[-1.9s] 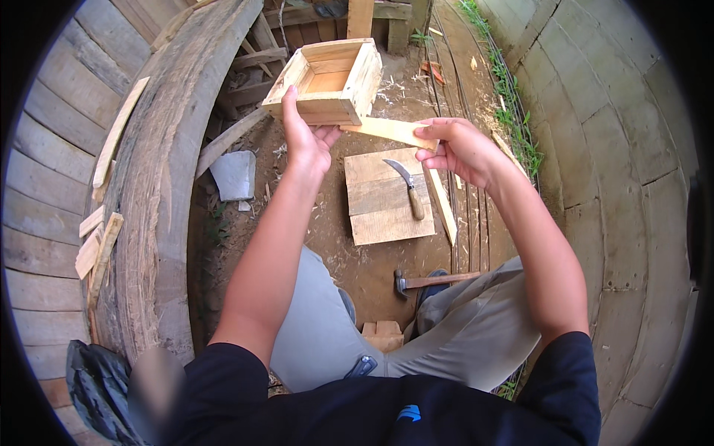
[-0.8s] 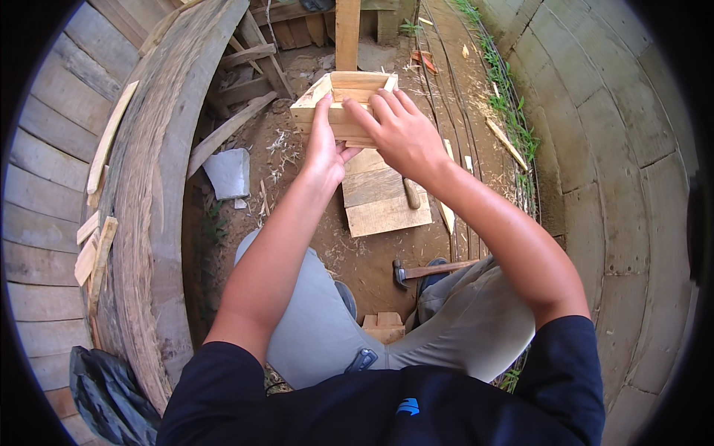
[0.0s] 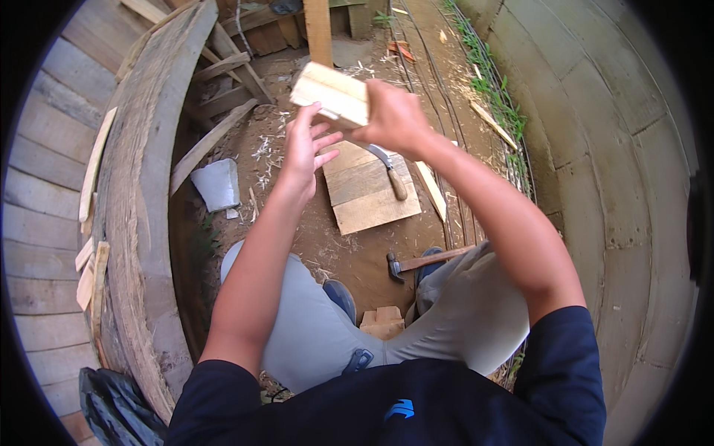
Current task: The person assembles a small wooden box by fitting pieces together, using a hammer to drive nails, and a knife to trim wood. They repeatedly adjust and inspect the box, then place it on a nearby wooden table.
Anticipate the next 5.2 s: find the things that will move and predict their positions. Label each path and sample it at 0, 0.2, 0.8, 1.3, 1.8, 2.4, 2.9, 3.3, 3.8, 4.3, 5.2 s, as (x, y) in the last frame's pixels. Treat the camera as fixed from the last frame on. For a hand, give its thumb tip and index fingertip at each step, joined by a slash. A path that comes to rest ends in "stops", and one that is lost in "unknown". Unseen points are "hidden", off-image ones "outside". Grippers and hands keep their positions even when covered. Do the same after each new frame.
small wooden box: (331, 96) (348, 113) (348, 166) (362, 160) (350, 146) (357, 142) (360, 145) (360, 148) (361, 147) (354, 140) (362, 157)
thin tan wooden slat: hidden (410, 133) (418, 149) (428, 143) (410, 118) (391, 101) (389, 107) (397, 116) (397, 116) (403, 89) (385, 123)
left hand: (322, 101)/(317, 112) (315, 93)/(274, 82) (349, 120)/(339, 137) (358, 119)/(343, 137) (340, 106)/(328, 125) (343, 103)/(332, 123) (348, 105)/(336, 124) (352, 110)/(336, 126) (351, 110)/(335, 124) (342, 103)/(327, 118) (356, 112)/(336, 147)
right hand: (363, 132)/(370, 100) (381, 129)/(382, 102) (382, 152)/(380, 147) (387, 137)/(390, 129) (391, 109)/(386, 101) (384, 92)/(380, 85) (381, 98)/(378, 92) (382, 106)/(381, 101) (382, 106)/(381, 103) (401, 71)/(394, 79) (381, 116)/(370, 93)

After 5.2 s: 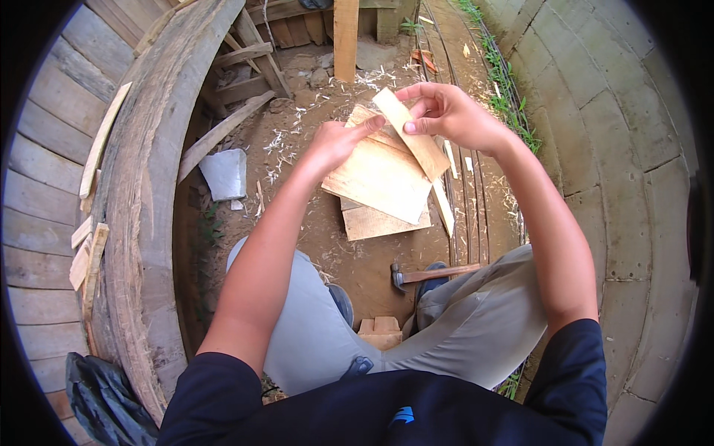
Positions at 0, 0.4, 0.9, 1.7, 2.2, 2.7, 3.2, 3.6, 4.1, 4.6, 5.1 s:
small wooden box: (380, 165) (384, 162) (379, 155) (398, 167) (390, 162) (393, 159) (385, 152) (385, 151) (392, 138) (391, 138) (389, 134)
thin tan wooden slat: (411, 134) (421, 96) (430, 99) (425, 111) (410, 117) (396, 121) (383, 115) (413, 75) (436, 70) (384, 92) (381, 96)
left hand: (380, 119)/(355, 151) (375, 109)/(356, 151) (378, 119)/(364, 138) (398, 144)/(387, 113) (389, 118)/(364, 131) (375, 103)/(363, 138) (364, 95)/(352, 129) (367, 99)/(353, 134) (331, 88)/(350, 129) (326, 86)/(351, 116) (329, 86)/(349, 114)
right hand: (407, 127)/(398, 101) (414, 90)/(409, 89) (412, 122)/(425, 112) (418, 127)/(421, 112) (413, 111)/(396, 85) (397, 112)/(393, 97) (398, 129)/(391, 100) (423, 96)/(427, 70) (432, 61)/(437, 55) (395, 79)/(410, 72) (394, 92)/(406, 79)

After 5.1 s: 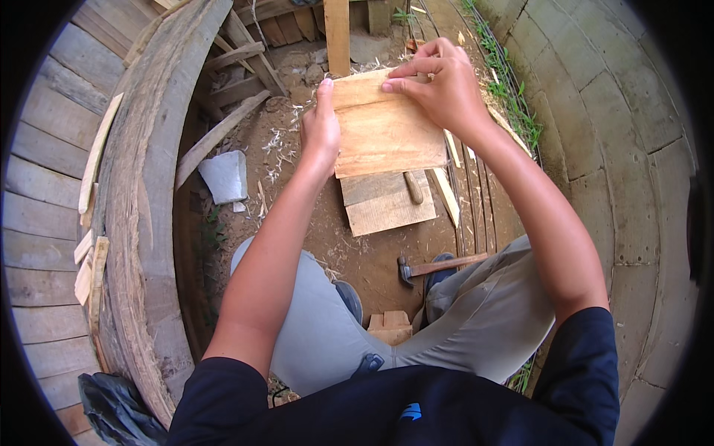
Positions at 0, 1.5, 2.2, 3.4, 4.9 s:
small wooden box: (387, 125) (372, 117) (375, 115) stops
left hand: (323, 81)/(345, 107) (304, 77)/(326, 91) (293, 72)/(335, 84) (337, 79)/(335, 80) (357, 83)/(339, 83)
right hand: (389, 82)/(402, 67) (411, 73)/(396, 55) (416, 68)/(402, 59) (416, 78)/(407, 53) (410, 103)/(410, 45)

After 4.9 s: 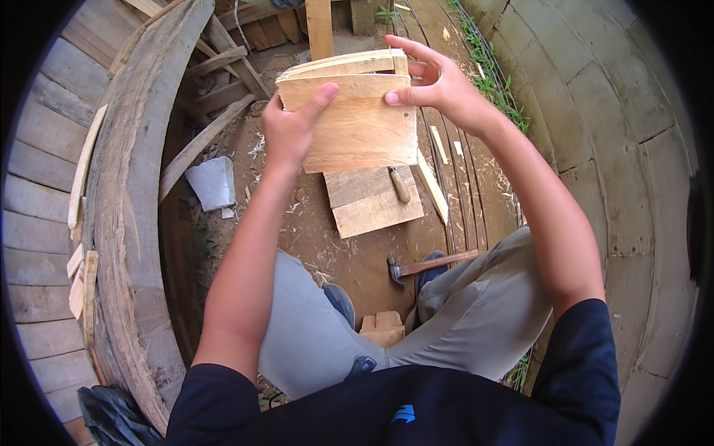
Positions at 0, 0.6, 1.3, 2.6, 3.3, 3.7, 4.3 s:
small wooden box: (351, 113) (378, 143) (367, 135) (361, 134) (380, 140) (363, 137) (273, 158)
thin tan wooden slat: (344, 90) (376, 126) (452, 65) (402, 89) (432, 109) (415, 106) hidden
left hand: (334, 85)/(317, 85) (360, 121)/(342, 96) (358, 108)/(331, 101) (352, 102)/(331, 107) (387, 116)/(345, 116) (369, 111)/(317, 108) (256, 126)/(244, 119)
right hand: (388, 102)/(389, 43) (402, 69)/(393, 48) (463, 11)/(454, 8) (402, 83)/(392, 73) (418, 107)/(424, 95) (399, 107)/(402, 96) (327, 111)/(313, 96)

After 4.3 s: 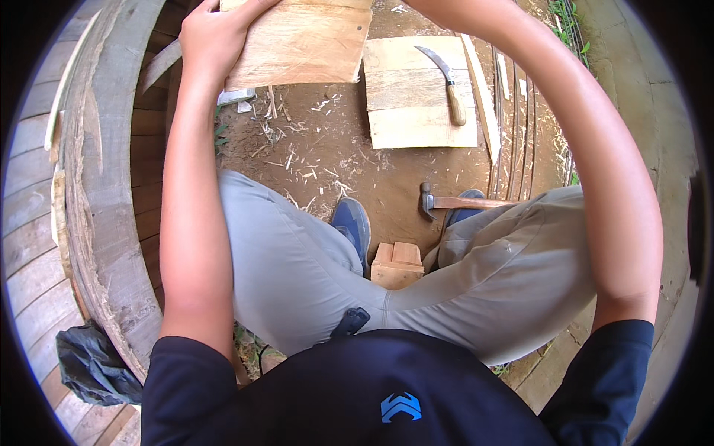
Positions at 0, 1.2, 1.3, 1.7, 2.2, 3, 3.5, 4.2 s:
small wooden box: (299, 33) (310, 11) (313, 12) (332, 20) (339, 23) (341, 26) (372, 37) (377, 27)
thin tan wooden slat: hidden (457, 79) (456, 75) (475, 47) (482, 48) (454, 89) (450, 16) outside
left hand: outside outside outside outside outside (353, 5)/outside (381, 8)/outside outside/(326, 9)
right hand: outside (443, 64)/(426, 47) (446, 57)/(429, 43) (456, 29)/(449, 18) (470, 28)/(460, 17) (439, 62)/(431, 48) outside/(444, 6) (429, 8)/outside

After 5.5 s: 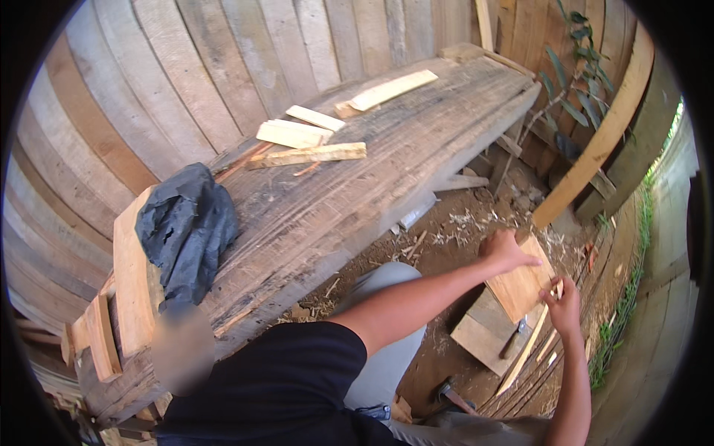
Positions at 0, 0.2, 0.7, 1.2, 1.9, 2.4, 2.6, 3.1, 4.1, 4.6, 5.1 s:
small wooden box: (521, 277) (520, 277) (527, 284) (530, 280) (534, 274) (540, 277) (538, 286) (539, 283) (564, 257) (544, 278) (534, 286)
thin tan wooden slat: (558, 290) (559, 286) (585, 269) (348, 102) (508, 128) (604, 294) (597, 299) (597, 294) (336, 103) (570, 264) (577, 278)
pale short wooden slat: (316, 118) (316, 118) (316, 118) (316, 118) (444, 114) (577, 275) (570, 290) (567, 275) (295, 132) stops
left hand: (536, 263)/(511, 238) (539, 261)/(519, 249) (546, 266)/(518, 247) (560, 263)/(547, 257) (550, 256)/(529, 239) (554, 247)/(532, 248) (553, 256)/(532, 255) (555, 256)/(534, 261) (554, 248)/(538, 245) (556, 250)/(531, 240) (550, 262)/(524, 250)
right hand: (542, 296)/(555, 284) (543, 289)/(555, 275) (567, 266)/(573, 269) (339, 110)/(351, 105) (478, 142)/(481, 134) (590, 292)/(591, 289) (581, 297)/(583, 296) (583, 293)/(582, 288) (334, 115)/(339, 110) (573, 266)/(585, 260) (565, 282)/(569, 266)

